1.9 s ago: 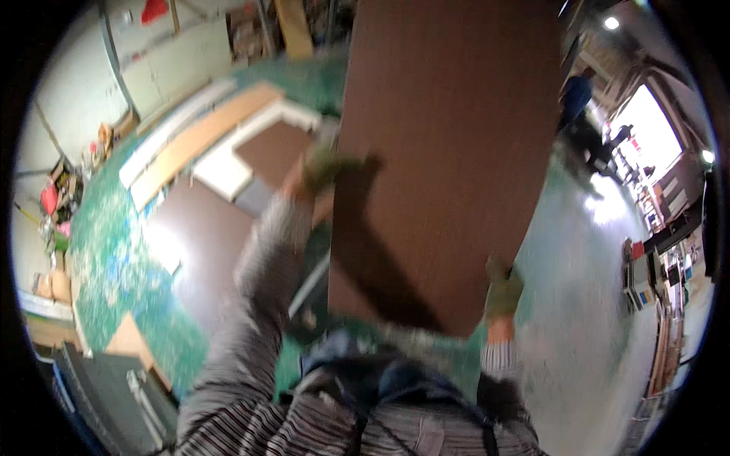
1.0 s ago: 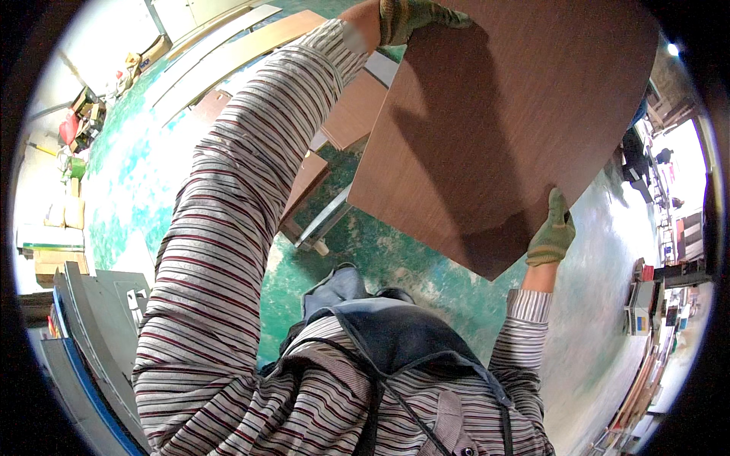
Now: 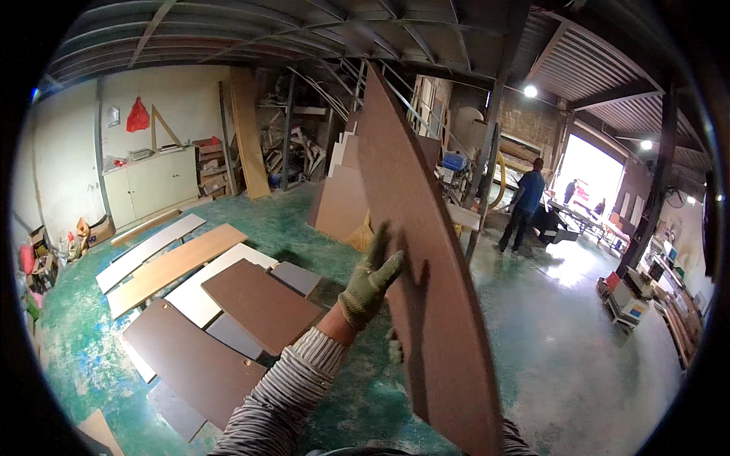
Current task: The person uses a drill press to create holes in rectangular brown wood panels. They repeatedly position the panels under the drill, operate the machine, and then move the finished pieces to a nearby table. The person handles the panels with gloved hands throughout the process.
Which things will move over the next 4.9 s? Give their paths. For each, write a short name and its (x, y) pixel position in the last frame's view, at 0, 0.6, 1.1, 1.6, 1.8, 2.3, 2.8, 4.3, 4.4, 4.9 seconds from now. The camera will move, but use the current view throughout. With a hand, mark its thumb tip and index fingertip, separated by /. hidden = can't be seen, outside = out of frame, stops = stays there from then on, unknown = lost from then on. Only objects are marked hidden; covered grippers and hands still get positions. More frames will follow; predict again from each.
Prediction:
rectangular brown wood panel: (424, 256) (342, 271) (318, 298) (317, 339) (309, 357) (284, 392) (276, 403) (251, 377) (246, 378) (229, 410)
left hand: (398, 254)/(381, 225) (300, 316)/(312, 312) (282, 347)/(281, 345) (284, 378)/(285, 381) (281, 392)/(281, 394) (258, 411)/(260, 414) (247, 424)/(252, 421) (316, 447)/(315, 448) (302, 440)/(297, 442) (263, 439)/(268, 440)
right hand: (415, 292)/(403, 292) (477, 373)/(479, 369) (431, 382)/(441, 384) (420, 402)/(430, 409) (415, 402)/(424, 408) (374, 398)/(391, 398) (350, 392)/(367, 397) (315, 375)/(317, 366) (312, 384)/(314, 373) (316, 454)/(303, 442)

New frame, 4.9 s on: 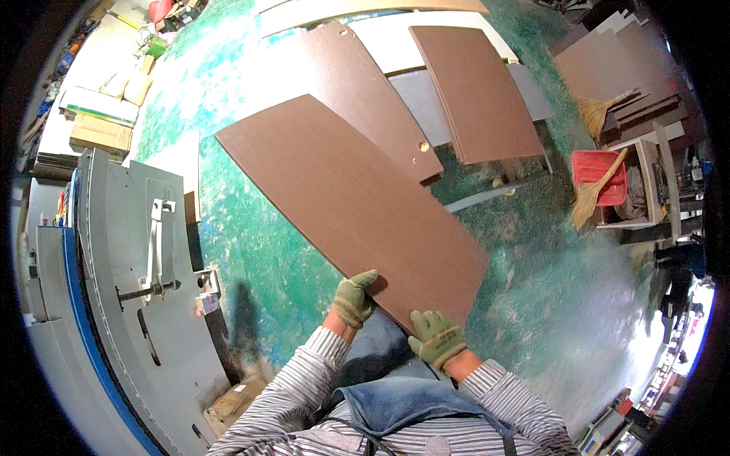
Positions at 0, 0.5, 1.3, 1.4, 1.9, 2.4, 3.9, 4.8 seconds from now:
rectangular brown wood panel: (359, 211) (360, 219) (377, 239) (380, 240) (382, 237) (359, 216) (364, 212) (357, 181)
left hand: (373, 273)/(377, 272) (355, 281)/(357, 280) (345, 271)/(356, 272) (347, 271)/(356, 271) (356, 270)/(364, 269) (367, 278)/(373, 279) (315, 236)/(317, 243) (321, 242)/(322, 243)
right hand: (414, 339)/(415, 316) (444, 333)/(446, 327) (509, 291)/(517, 286) (516, 292)/(524, 286) (417, 379)/(418, 372) (478, 270)/(464, 270) (479, 250)/(480, 249) (261, 192)/(275, 186)

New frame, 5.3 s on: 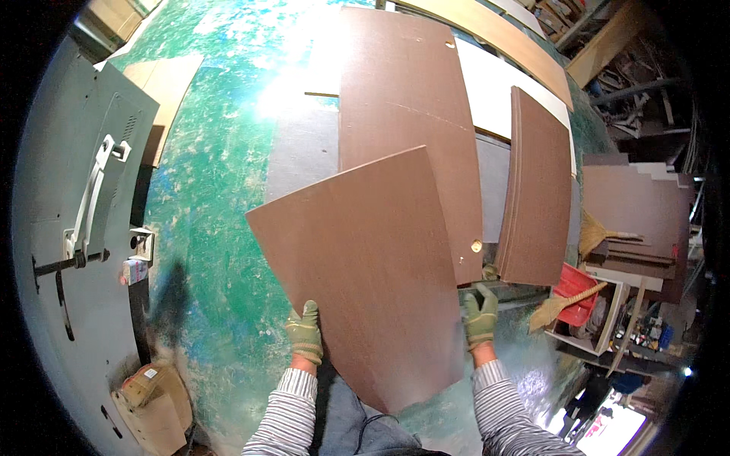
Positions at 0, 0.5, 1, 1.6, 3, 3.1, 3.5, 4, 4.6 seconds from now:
rectangular brown wood panel: (367, 271) (397, 279) (503, 359) outside outside outside (619, 449) (646, 404) (618, 393)
left hand: (312, 302)/(300, 296) (345, 332)/(331, 310) (465, 406)/(459, 372) (548, 405)/(552, 401) (643, 368)/(643, 366) (639, 371)/(640, 365) (635, 383)/(638, 374) (634, 381)/(635, 377) (633, 352)/(629, 356)
right hand: (463, 299)/(469, 291) (466, 350)/(470, 340) (494, 435)/(497, 431) unknown

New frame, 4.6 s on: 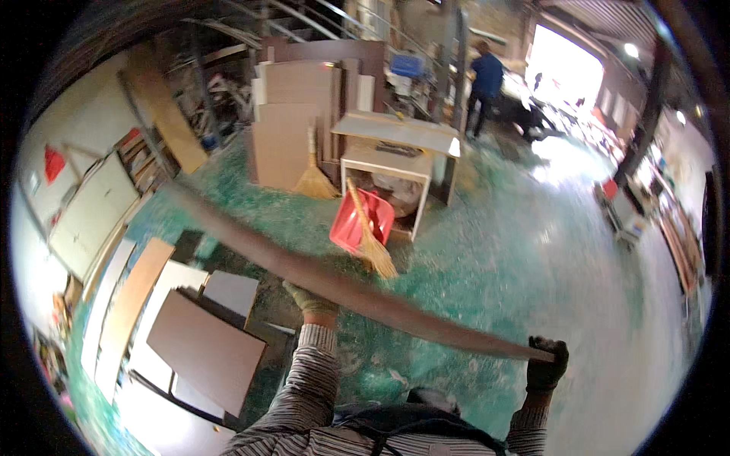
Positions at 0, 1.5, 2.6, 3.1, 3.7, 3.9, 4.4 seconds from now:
rectangular brown wood panel: (348, 294) (427, 176) (437, 190) (441, 168) (431, 150) (429, 151) (438, 175)
left hand: (292, 275)/(316, 259) (350, 158)/(343, 165) (378, 163)/(368, 165) (407, 148)/(400, 138) (404, 136)/(396, 128) (404, 135)/(395, 128) unknown
right hand: (565, 348)/(554, 346) (521, 221)/(518, 233) (534, 229)/(528, 235) (515, 206)/(509, 208) (501, 177)/(497, 181) (500, 177)/(496, 181) (497, 173)/(491, 176)

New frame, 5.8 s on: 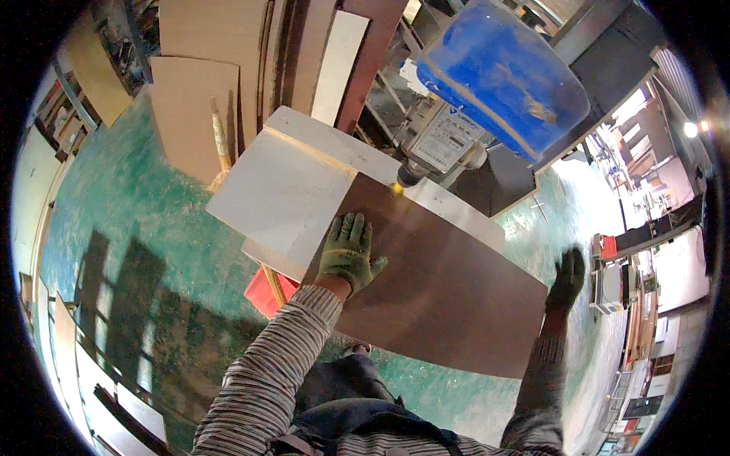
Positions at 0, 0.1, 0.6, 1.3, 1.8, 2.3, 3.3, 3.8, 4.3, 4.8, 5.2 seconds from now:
rectangular brown wood panel: (433, 283) (436, 283) (433, 282) (430, 279) (420, 280) (421, 281) (438, 295) (372, 262) (289, 210) (302, 218) (308, 221)
metal drill press feed lever with black knob: hidden hidden hidden (481, 180) (473, 184) (466, 188) (522, 142) stops
right hand: (568, 261)/(575, 251) (579, 201)/(582, 186) (552, 102)/(543, 102) (474, 190)/(472, 196) (467, 192)/(465, 196) (471, 193)/(481, 192) (524, 365)/(515, 362) (474, 352)/(463, 357) (342, 308)/(332, 307) (349, 313)/(338, 311) (355, 316)/(347, 316)

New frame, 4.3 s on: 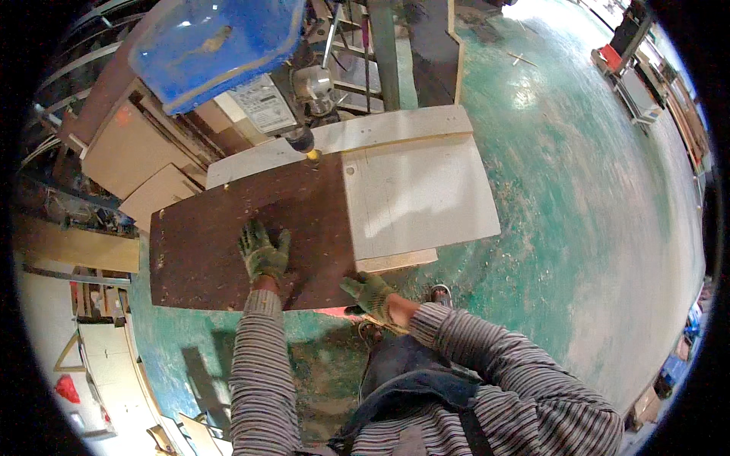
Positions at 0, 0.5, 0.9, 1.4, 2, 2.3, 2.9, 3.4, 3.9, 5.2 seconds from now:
rectangular brown wood panel: (253, 234) (265, 233) (273, 231) (270, 231) (255, 240) (251, 242) (249, 243) (250, 243) (250, 244) (236, 259)
metal drill press feed lever with black knob: (331, 38) (331, 38) (331, 38) (331, 38) (331, 38) (348, 14) (364, 96) (356, 106) (356, 105) hidden
right hand: (346, 280)/(343, 283) (353, 280)/(349, 283) (362, 280)/(360, 283) (367, 281)/(366, 283) (359, 3)/outside (367, 10)/(364, 5) (370, 118)/(374, 121) (362, 116)/(369, 115) (359, 118)/(367, 112) (337, 237)/(331, 200)

